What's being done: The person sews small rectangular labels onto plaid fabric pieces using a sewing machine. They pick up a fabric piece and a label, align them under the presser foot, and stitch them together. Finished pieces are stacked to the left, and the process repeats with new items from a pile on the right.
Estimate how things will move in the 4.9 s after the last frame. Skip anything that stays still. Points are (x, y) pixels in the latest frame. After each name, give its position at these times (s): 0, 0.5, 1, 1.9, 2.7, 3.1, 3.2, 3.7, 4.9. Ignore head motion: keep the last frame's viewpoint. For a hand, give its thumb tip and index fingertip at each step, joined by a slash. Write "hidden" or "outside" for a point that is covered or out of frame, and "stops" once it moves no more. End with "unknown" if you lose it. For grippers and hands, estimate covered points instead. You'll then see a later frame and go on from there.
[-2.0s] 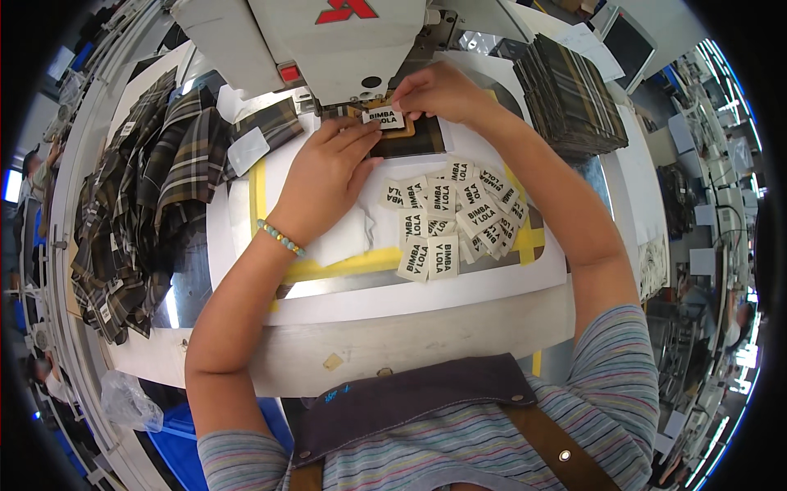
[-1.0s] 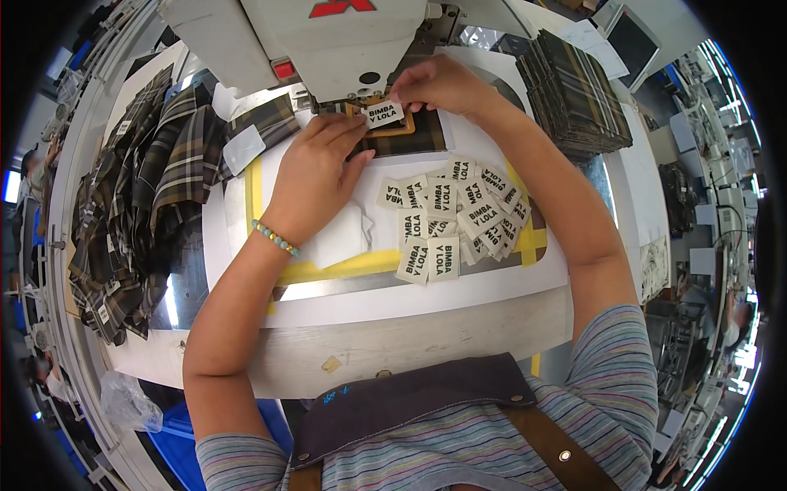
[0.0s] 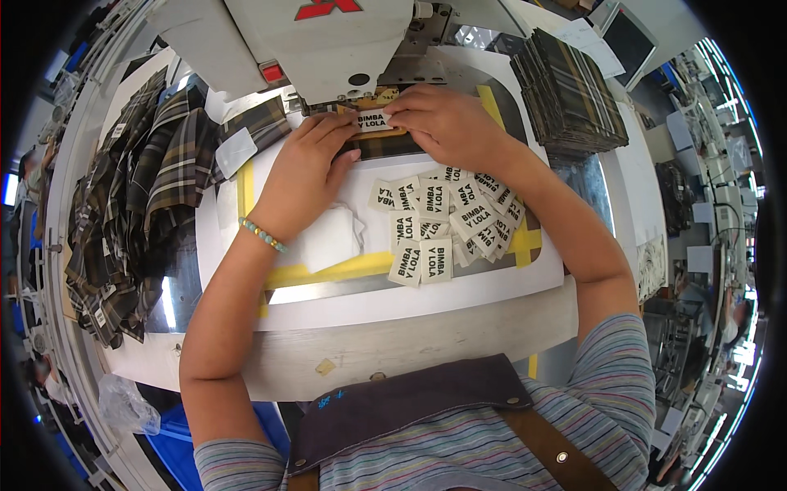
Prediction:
white BIMBA Y LOLA label: (373, 120) (368, 121) (368, 120) (373, 111) (403, 108) (403, 108) (392, 111) (378, 114) (372, 107)
dark plaid fabric piece: (378, 139) (363, 139) (360, 137) (360, 127) (386, 116) (378, 125) (372, 127) (369, 126) (371, 116)
left hand: (352, 157)/(355, 133) (317, 162)/(329, 132) (315, 162)/(330, 127) (304, 158)/(325, 129) (292, 168)/(312, 151) (318, 163)/(336, 141) (330, 161)/(348, 134) (348, 151)/(368, 125) (355, 139)/(372, 113)
right hand: (413, 128)/(396, 123) (395, 133)/(368, 126) (396, 132)/(367, 126) (392, 124)/(360, 121) (469, 101)/(452, 90) (485, 104)/(471, 95) (484, 105)/(471, 97) (481, 107)/(468, 99) (492, 113)/(478, 103)

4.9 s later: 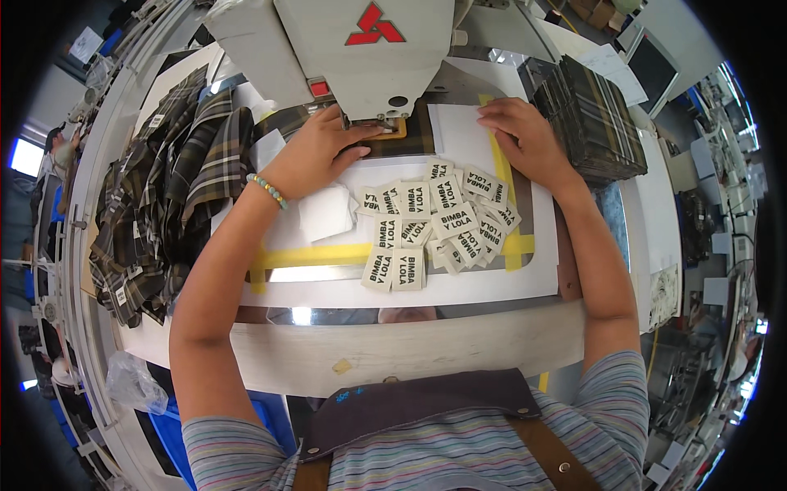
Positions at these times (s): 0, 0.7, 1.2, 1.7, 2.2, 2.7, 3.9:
white BIMBA Y LOLA label: (379, 125) (380, 123) (403, 132) (281, 142) (344, 129) (291, 130) (288, 139)
dark plaid fabric piece: (379, 134) (379, 134) (400, 139) (291, 141) (327, 134) (291, 126) (287, 137)
left hand: (362, 154)/(379, 131) (338, 159)/(332, 126) (357, 149)/(349, 139) (226, 172)/(223, 165) (281, 131)/(287, 105) (277, 155)/(255, 121) (360, 144)/(370, 144)
right hand: (497, 132)/(483, 122) (445, 155)/(435, 136) (456, 160)/(460, 149) (466, 175)/(460, 156) (477, 185)/(474, 173) (433, 217)/(427, 204) (416, 173)/(414, 177)

